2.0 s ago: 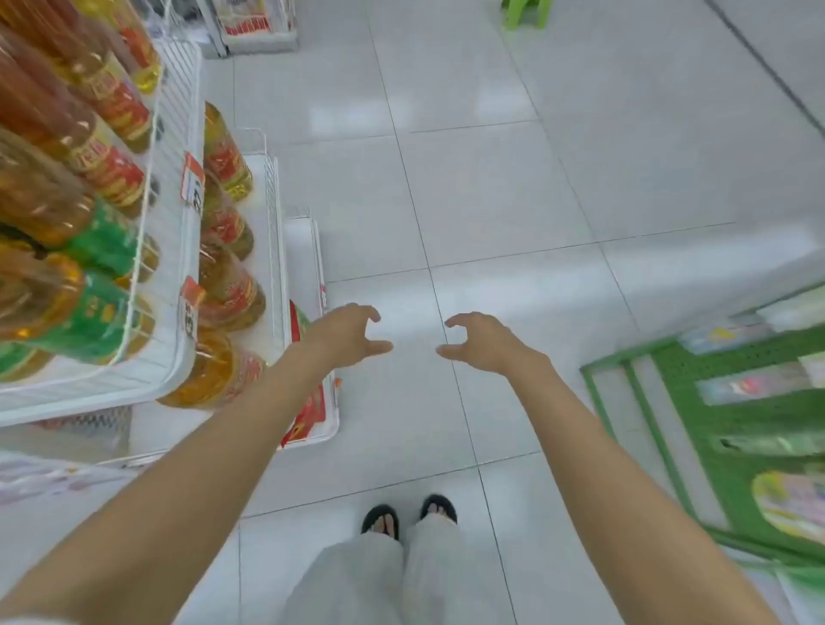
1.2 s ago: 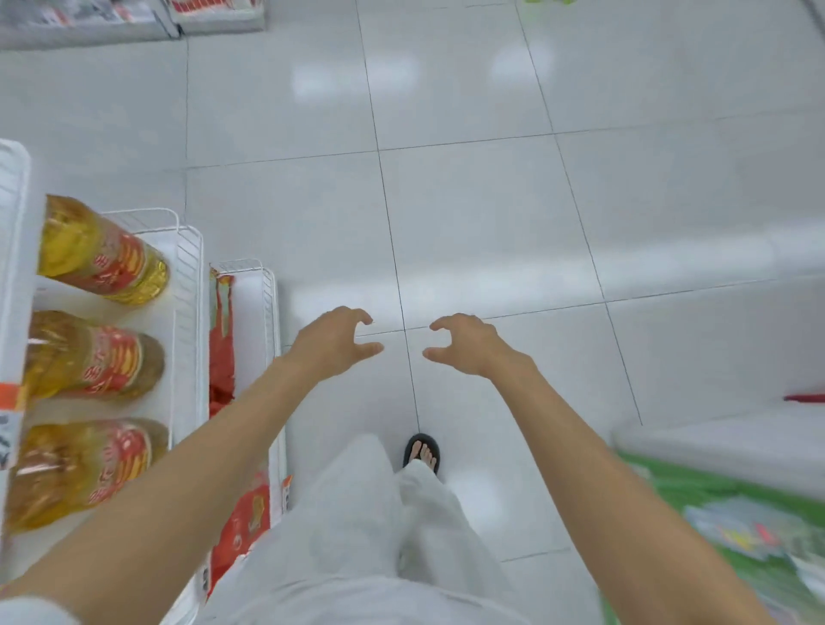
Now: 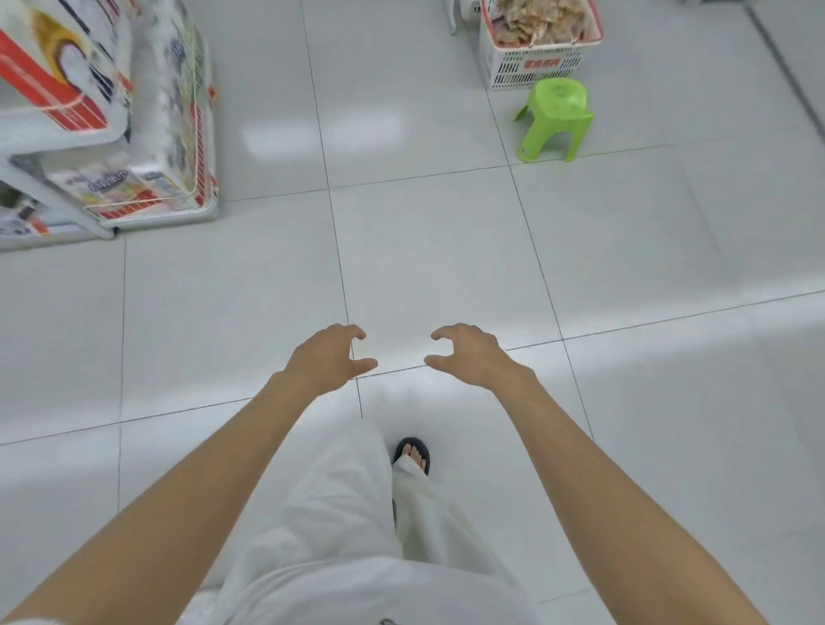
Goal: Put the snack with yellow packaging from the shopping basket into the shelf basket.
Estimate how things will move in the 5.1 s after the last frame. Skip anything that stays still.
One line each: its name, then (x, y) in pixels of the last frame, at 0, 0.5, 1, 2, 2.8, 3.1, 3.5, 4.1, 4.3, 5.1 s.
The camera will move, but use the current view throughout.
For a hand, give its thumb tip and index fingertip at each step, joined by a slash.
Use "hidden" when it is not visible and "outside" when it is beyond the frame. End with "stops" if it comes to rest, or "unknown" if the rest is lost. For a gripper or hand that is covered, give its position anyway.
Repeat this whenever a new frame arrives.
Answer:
left hand: (374, 360)/(362, 337) (377, 116)/(368, 109) outside outside outside outside outside outside outside outside
right hand: (428, 357)/(434, 338) (420, 129)/(425, 130) outside/(478, 1) outside outside (562, 4)/outside outside (541, 10)/(537, 4) outside (537, 11)/(532, 5)

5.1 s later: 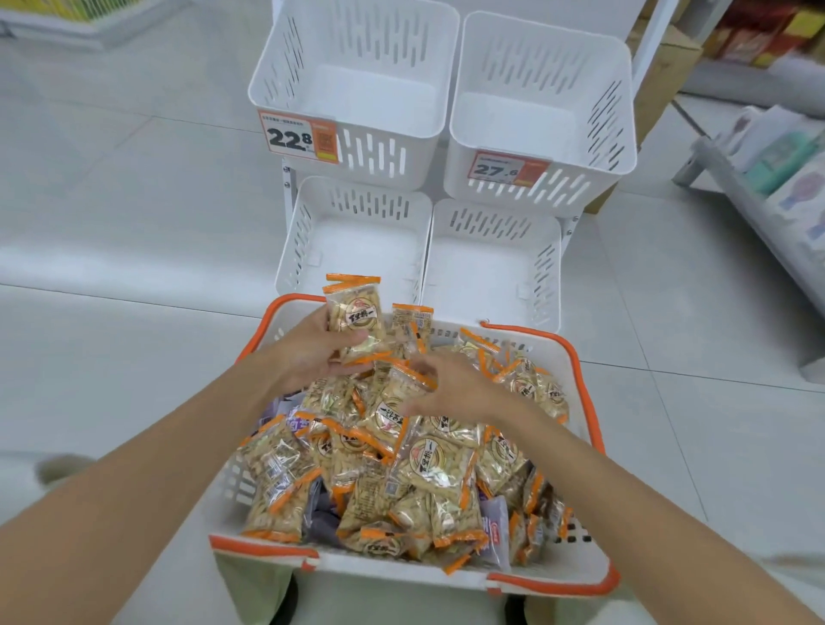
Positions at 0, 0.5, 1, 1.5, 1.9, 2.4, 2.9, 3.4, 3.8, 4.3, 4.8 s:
bunch of yellow snack packets: (357, 320) (349, 310) (360, 240) (331, 46) (295, 111) (291, 104) stops
bunch of yellow snack packets: hidden hidden hidden hidden hidden hidden hidden (386, 334) (375, 334) (369, 342) (369, 269)
left hand: (371, 337)/(366, 315) (367, 314)/(361, 297) (382, 266)/(371, 234) (326, 124)/(277, 41) (309, 132)/(255, 51) (308, 142)/(265, 58) (372, 330)/(358, 298) (397, 330)/(396, 325) (395, 321)/(364, 314) (374, 336)/(348, 309) (356, 247)/(360, 252)
right hand: (396, 407)/(407, 364) (419, 298)/(428, 265) (365, 238)/(393, 179) (331, 80)/(331, 49) (301, 122)/(293, 129) (308, 95)/(306, 86) (393, 384)/(395, 350) (414, 372)/(400, 333) (448, 339)/(465, 332) (416, 410)/(425, 394) (377, 253)/(392, 248)

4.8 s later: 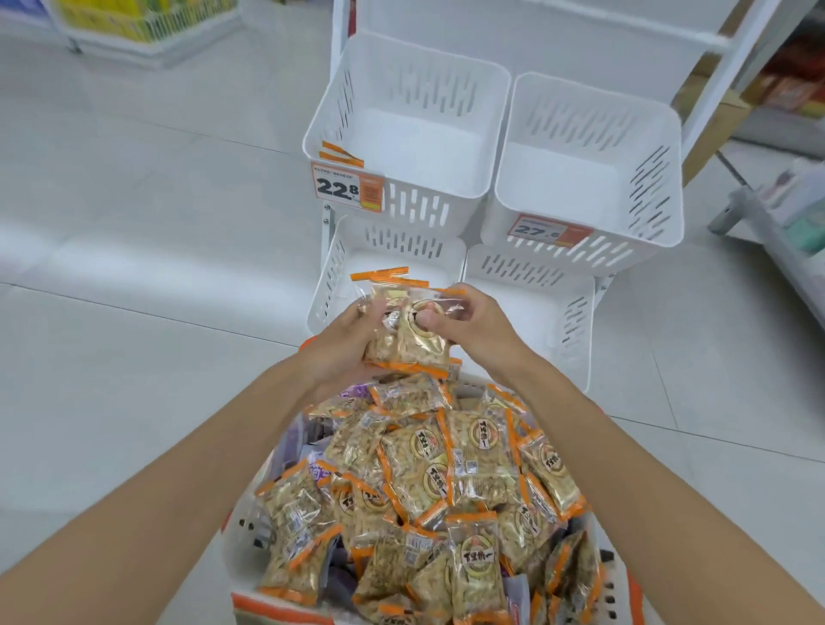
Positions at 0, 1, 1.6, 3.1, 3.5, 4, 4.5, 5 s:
bunch of yellow snack packets: (407, 329) (343, 155) (353, 146) stops
bunch of yellow snack packets: hidden hidden hidden (437, 389) (384, 356) (377, 371) (410, 330) (394, 101)
left hand: (397, 308)/(397, 306) (359, 179)/(340, 107) (380, 208)/(369, 157) (435, 410)/(418, 392) (402, 359)/(389, 345) (395, 382)/(376, 364) (432, 357)/(416, 331) (395, 166)/(370, 87)
right hand: (417, 315)/(431, 309) (348, 156)/(353, 154) (395, 174)/(396, 154) (464, 392)/(462, 370) (470, 385)/(469, 380) (419, 410)/(413, 374) (424, 325)/(430, 314) (395, 121)/(402, 93)

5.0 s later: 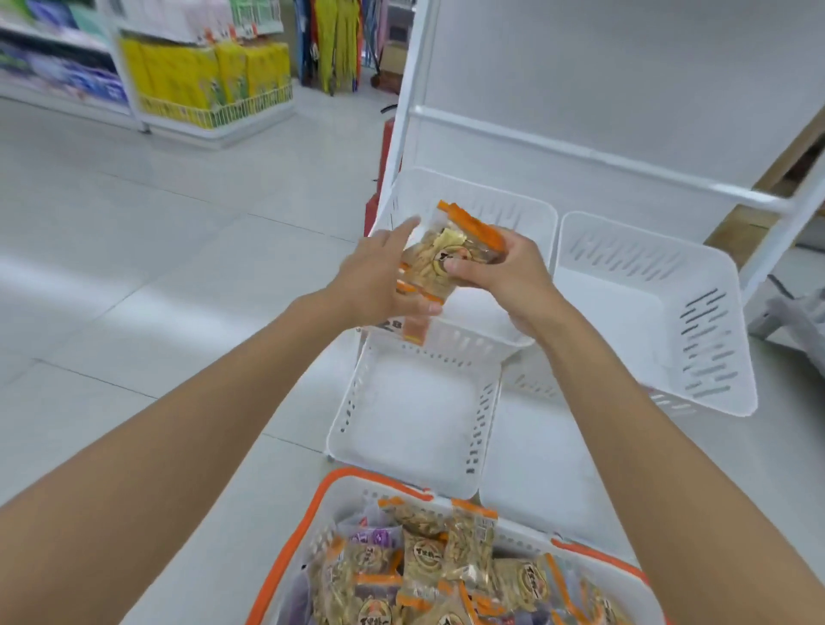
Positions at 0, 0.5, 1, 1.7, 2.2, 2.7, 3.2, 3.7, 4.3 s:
bunch of yellow snack packets: (447, 254) (399, 261) (406, 256) stops
bunch of yellow snack packets: hidden hidden hidden hidden (439, 562) (434, 571) (449, 529) (440, 462) (455, 216)
left hand: (444, 315)/(421, 230) (406, 304)/(375, 232) (414, 310)/(400, 256) (434, 622)/(425, 551) (448, 592)/(401, 521) (466, 558)/(465, 549) (443, 512)/(441, 504) (462, 501)/(461, 453) (423, 275)/(390, 208)
right hand: (448, 275)/(456, 247) (400, 279)/(398, 253) (424, 285)/(428, 257) outside outside/(509, 623) (459, 614)/(452, 567) (475, 541)/(476, 508) (433, 455)/(466, 370) (451, 232)/(465, 206)

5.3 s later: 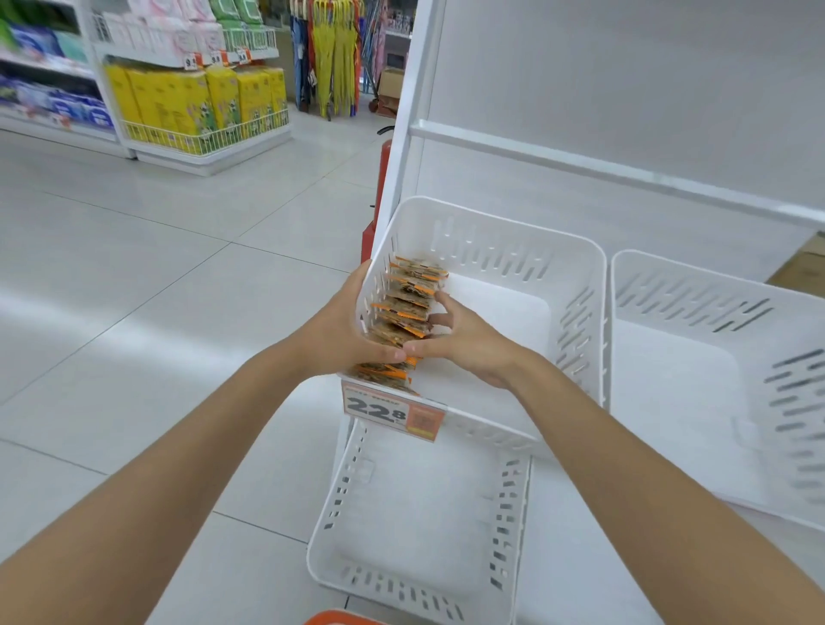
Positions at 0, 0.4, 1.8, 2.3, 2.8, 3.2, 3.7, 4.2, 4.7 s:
left hand: (411, 355)/(396, 264) (406, 355)/(390, 266) outside outside outside outside outside outside outside
right hand: (407, 362)/(414, 301) (411, 342)/(440, 279) outside outside outside outside outside outside outside

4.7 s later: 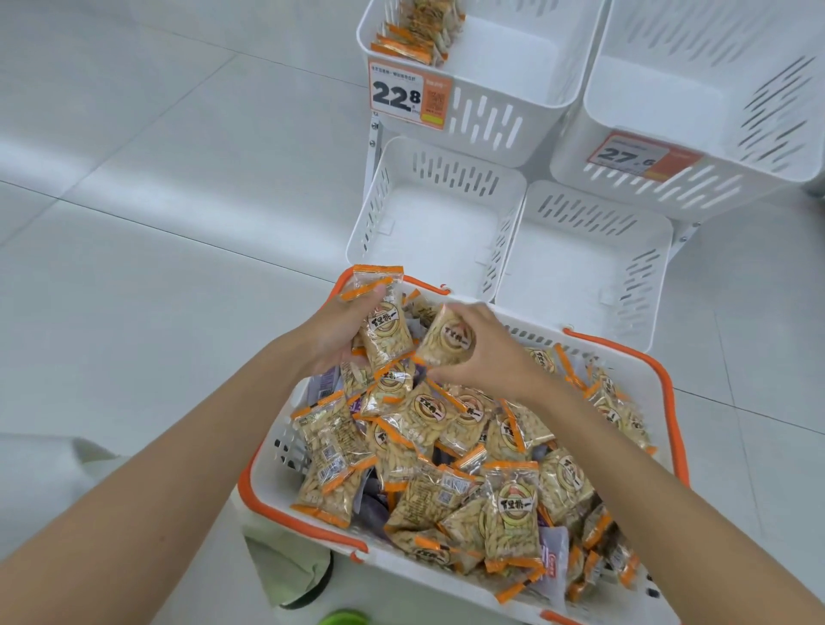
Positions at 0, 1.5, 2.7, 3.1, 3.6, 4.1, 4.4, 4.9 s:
bunch of yellow snack packets: (380, 317) (455, 93) (463, 78) stops
bunch of yellow snack packets: hidden hidden (480, 330) (450, 344) (361, 318) (347, 301) (354, 303) (447, 219)
left hand: (385, 284)/(404, 299) (439, 107)/(417, 31) (431, 329)/(419, 291) (451, 334)/(429, 299) (383, 325)/(378, 310) (359, 307)/(356, 296) (361, 318)/(362, 296) (473, 246)/(439, 217)
right hand: (424, 374)/(443, 300) (452, 76)/(445, 93) (496, 336)/(495, 327) (467, 327)/(464, 339) (434, 394)/(449, 377) (396, 365)/(418, 328) (443, 319)/(453, 300) (458, 205)/(462, 150)

